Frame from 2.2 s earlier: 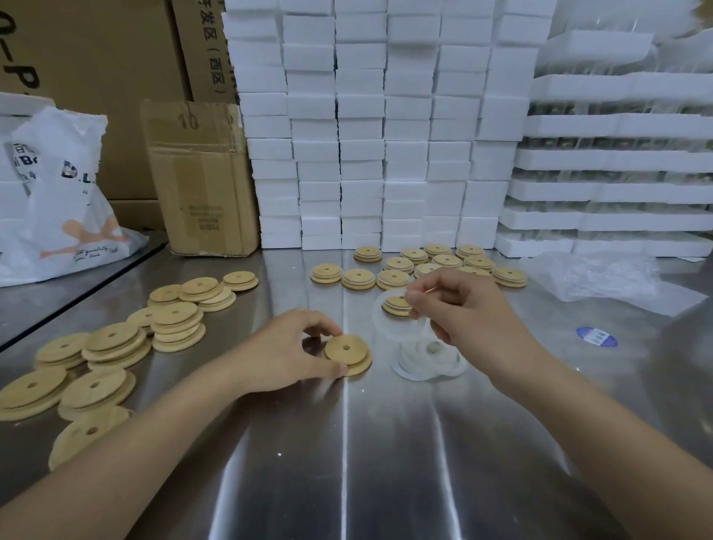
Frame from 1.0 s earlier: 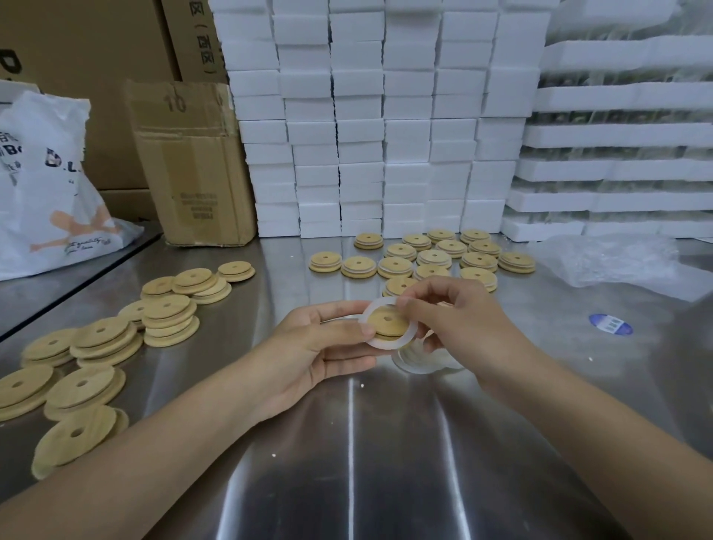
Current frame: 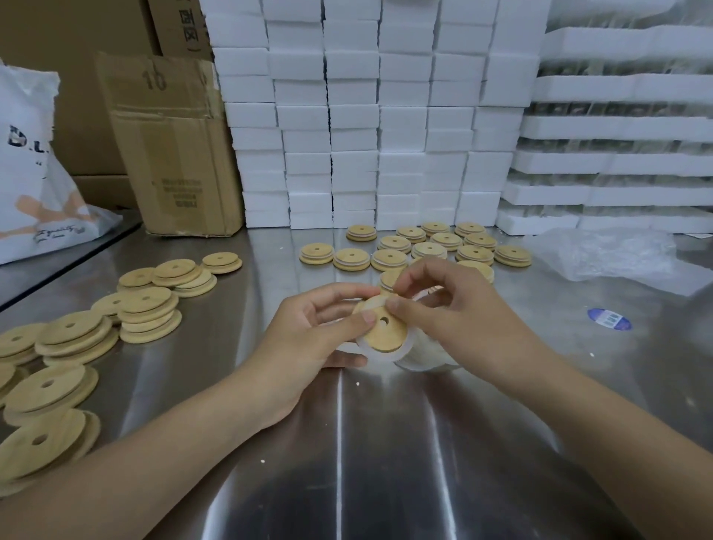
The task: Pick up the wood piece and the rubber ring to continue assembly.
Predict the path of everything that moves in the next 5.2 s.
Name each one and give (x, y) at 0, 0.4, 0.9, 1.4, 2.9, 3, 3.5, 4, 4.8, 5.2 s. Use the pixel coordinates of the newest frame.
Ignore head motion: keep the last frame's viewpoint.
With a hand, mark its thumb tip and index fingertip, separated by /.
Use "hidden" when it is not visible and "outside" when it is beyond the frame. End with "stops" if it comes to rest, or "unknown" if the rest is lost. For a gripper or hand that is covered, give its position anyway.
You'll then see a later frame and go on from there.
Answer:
round wooden lid with hole: (384, 327) (381, 327) (376, 323) (381, 329) (374, 332) (373, 331) (376, 308) (365, 315) (362, 314) (358, 315)
translucent rubber ring: (384, 328) (383, 328) (378, 324) (382, 330) (374, 329) (373, 328) (378, 307) (366, 314) (364, 312) (358, 314)
left hand: (374, 315)/(379, 293) (369, 312)/(377, 299) (374, 321)/(374, 296) (368, 316)/(373, 306) (371, 330)/(384, 298) (372, 323)/(383, 293) (369, 307)/(374, 271) (365, 319)/(376, 276) (366, 311)/(367, 276) (372, 318)/(364, 271)
right hand: (390, 298)/(399, 296) (386, 308)/(393, 306) (388, 304)/(394, 308) (400, 308)/(402, 314) (395, 303)/(396, 314) (391, 301)/(397, 312) (405, 301)/(411, 307) (394, 314)/(401, 318) (388, 310)/(398, 317) (383, 317)/(392, 309)

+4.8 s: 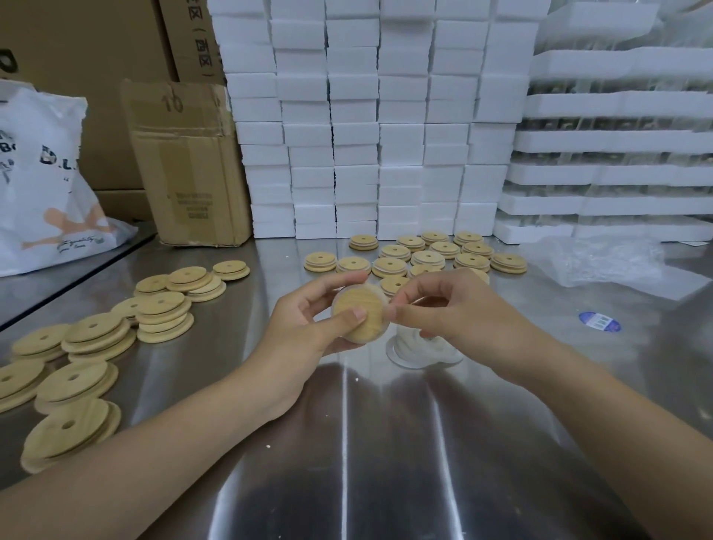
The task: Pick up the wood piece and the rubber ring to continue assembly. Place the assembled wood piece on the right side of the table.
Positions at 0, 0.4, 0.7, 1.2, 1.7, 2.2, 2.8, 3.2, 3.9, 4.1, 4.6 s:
round wooden lid with hole: (361, 313) (342, 321) (353, 323) (359, 312) (384, 292) (391, 301) (405, 329) (443, 336) (448, 275) (513, 299) (495, 292)
translucent rubber ring: (362, 312) (357, 313) (364, 314) (366, 308) (377, 294) (377, 300) (373, 320) (380, 331) (437, 281) (504, 305) (481, 299)
left hand: (364, 311)/(366, 279) (370, 317)/(362, 274) (371, 323)/(364, 298) (374, 320)/(357, 297) (364, 307)/(357, 288) (370, 310)/(358, 300) (362, 314)/(361, 315) (361, 315)/(360, 303) (349, 310)/(350, 300) (336, 306)/(340, 299) (341, 320)/(352, 317)
right hand: (384, 309)/(394, 316) (380, 317)/(389, 309) (385, 316)/(386, 311) (382, 303)/(378, 279) (374, 307)/(382, 289) (374, 310)/(380, 292) (366, 328)/(371, 313) (381, 338)/(380, 319) (443, 264)/(446, 256) (511, 284)/(517, 284) (493, 284)/(498, 291)

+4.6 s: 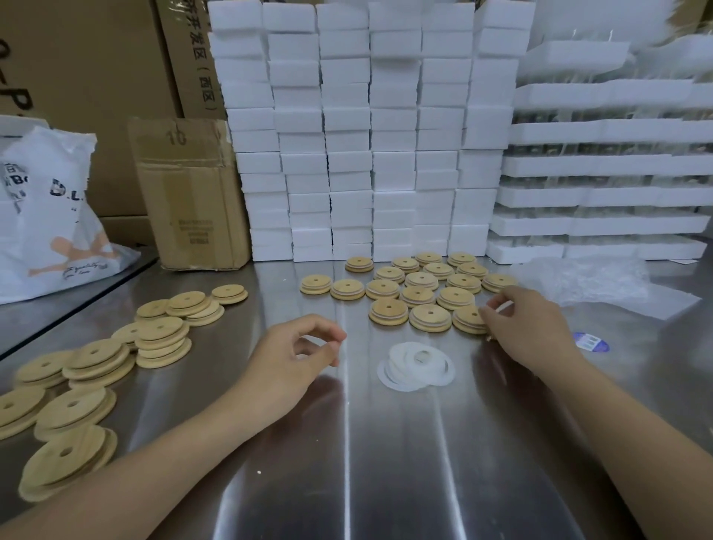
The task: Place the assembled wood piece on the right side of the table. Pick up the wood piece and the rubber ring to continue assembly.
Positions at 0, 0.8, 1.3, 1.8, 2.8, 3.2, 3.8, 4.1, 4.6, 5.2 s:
round wooden lid with hole: (162, 331) (243, 335) (310, 360) (335, 347) (361, 361) (361, 363) (363, 358) (362, 363) (357, 365) (355, 366)
translucent rubber ring: hidden (415, 358) (415, 350) (387, 310) (370, 359) (370, 361) (372, 351) (370, 354) stops
left hand: (334, 344)/(343, 341) (262, 341)/(261, 314) (333, 372)/(315, 347) (345, 335)/(344, 324) (365, 358)/(377, 334) (367, 375)/(376, 333) (361, 354)/(365, 326) (358, 344)/(370, 332) (352, 338)/(362, 335) (353, 336)/(358, 328)
right hand: (483, 306)/(487, 313) (416, 349)/(416, 346) (415, 329)/(408, 321) (396, 293)/(392, 292) (371, 336)/(378, 342) (372, 334)/(375, 341) (378, 331)/(385, 335) (374, 330)/(383, 335) (372, 329)/(383, 339) (376, 329)/(382, 341)

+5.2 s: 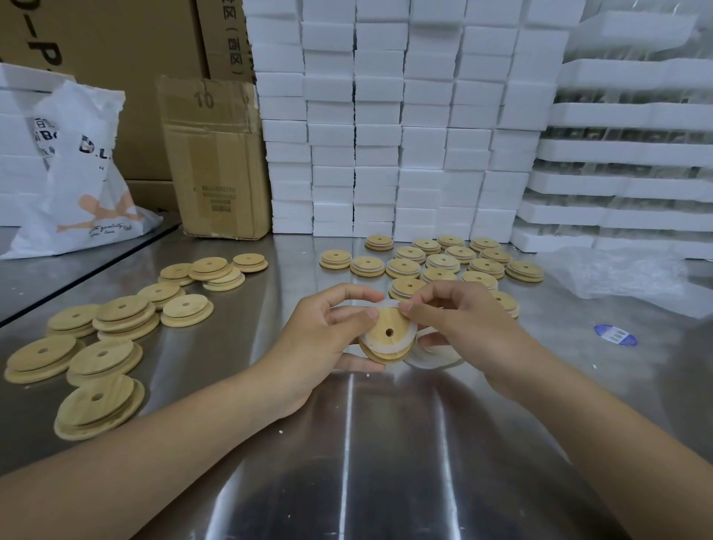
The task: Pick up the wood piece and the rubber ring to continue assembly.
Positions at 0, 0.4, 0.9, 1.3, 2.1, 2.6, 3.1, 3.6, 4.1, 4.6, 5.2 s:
round wooden lid with hole: (388, 334) (386, 328) (380, 315) (374, 302) (378, 309) (376, 314) (376, 324) (384, 314) (376, 312) (384, 322) (378, 329)
translucent rubber ring: (389, 328) (387, 322) (381, 310) (375, 298) (379, 309) (377, 314) (376, 323) (384, 313) (378, 313) (385, 320) (379, 327)
left hand: (377, 310)/(383, 302) (379, 319)/(379, 295) (371, 309)/(372, 288) (362, 298)/(362, 276) (376, 310)/(379, 273) (376, 314)/(382, 275) (380, 325)/(388, 290) (382, 315)/(389, 283) (376, 310)/(384, 276) (379, 317)/(385, 288) (385, 319)/(384, 287)
right hand: (401, 305)/(406, 316) (407, 305)/(408, 312) (404, 312)/(407, 319) (395, 310)/(399, 320) (404, 291)/(403, 306) (392, 305)/(403, 318) (398, 310)/(399, 312) (407, 302)/(409, 311) (395, 308)/(403, 316) (409, 309)/(415, 317) (395, 323)/(404, 327)

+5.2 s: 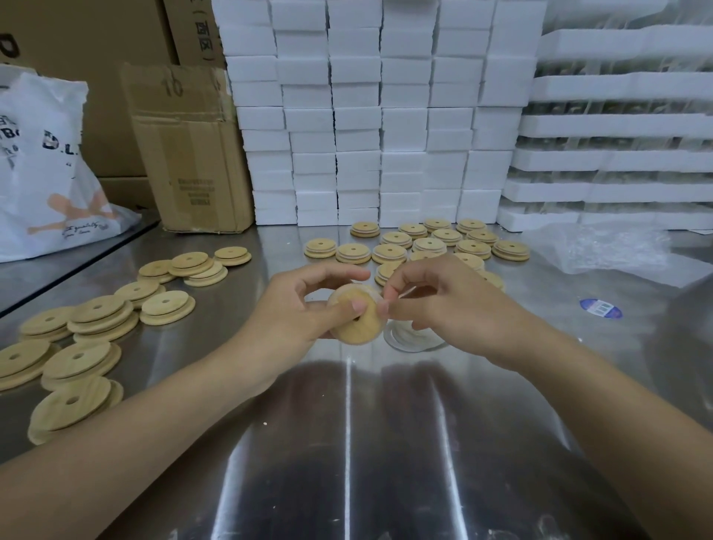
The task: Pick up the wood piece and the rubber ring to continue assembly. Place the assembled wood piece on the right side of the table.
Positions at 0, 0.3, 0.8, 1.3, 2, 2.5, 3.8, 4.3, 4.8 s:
round wooden lid with hole: (356, 314) (356, 314) (353, 301) (364, 296) (526, 272) (506, 262) stops
translucent rubber ring: (358, 312) (357, 312) (355, 298) (364, 295) (526, 274) (506, 263) stops
round wooden lid with hole: (167, 306) (167, 306) (167, 306) (167, 306) (167, 306) (167, 306) (318, 301) (339, 310) (370, 302)
translucent rubber ring: hidden hidden hidden hidden hidden hidden (410, 298) (385, 304) (380, 297)
left hand: (368, 304)/(366, 272) (361, 304)/(367, 276) (358, 291)/(356, 267) (363, 292)/(357, 270) (351, 293)/(358, 286) (349, 297)/(361, 297) (320, 311)/(318, 287) (363, 323)/(345, 296) (358, 317)/(378, 287)
right hand: (379, 308)/(388, 311) (380, 304)/(390, 308) (374, 306)/(386, 307) (390, 287)/(393, 283) (537, 265)/(548, 267) (520, 274)/(513, 275) (419, 281)/(414, 287) (389, 283)/(388, 281) (388, 278)/(387, 274)

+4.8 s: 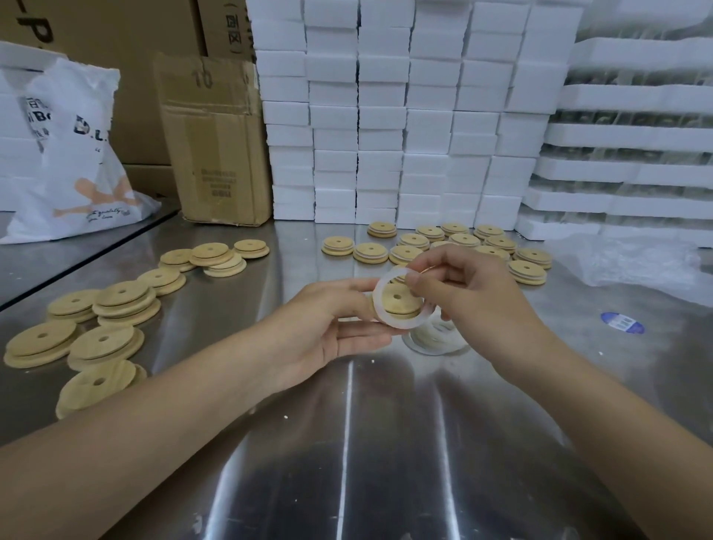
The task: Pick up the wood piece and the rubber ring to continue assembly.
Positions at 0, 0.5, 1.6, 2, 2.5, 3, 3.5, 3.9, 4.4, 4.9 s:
round wooden lid with hole: (401, 303) (409, 316) (397, 322) (401, 318) (402, 314) (402, 310) (402, 316) (401, 312) (376, 281) (391, 289)
translucent rubber ring: (403, 298) (407, 307) (396, 318) (396, 308) (398, 304) (398, 303) (398, 310) (397, 308) (374, 274) (387, 280)
left hand: (380, 317)/(401, 288) (394, 320)/(409, 298) (379, 318)/(393, 288) (381, 295)/(384, 295) (378, 293)/(380, 279) (380, 300)/(383, 277) (385, 302)/(395, 280) (383, 299)/(389, 280) (355, 271)/(359, 251) (365, 276)/(371, 258)
right hand: (412, 279)/(411, 275) (413, 285)/(412, 285) (405, 292)/(407, 295) (404, 294)/(410, 291) (406, 293)/(412, 276) (409, 290)/(411, 277) (412, 291)/(414, 291) (415, 290)/(417, 295) (418, 291)/(420, 300) (411, 286)/(417, 293)

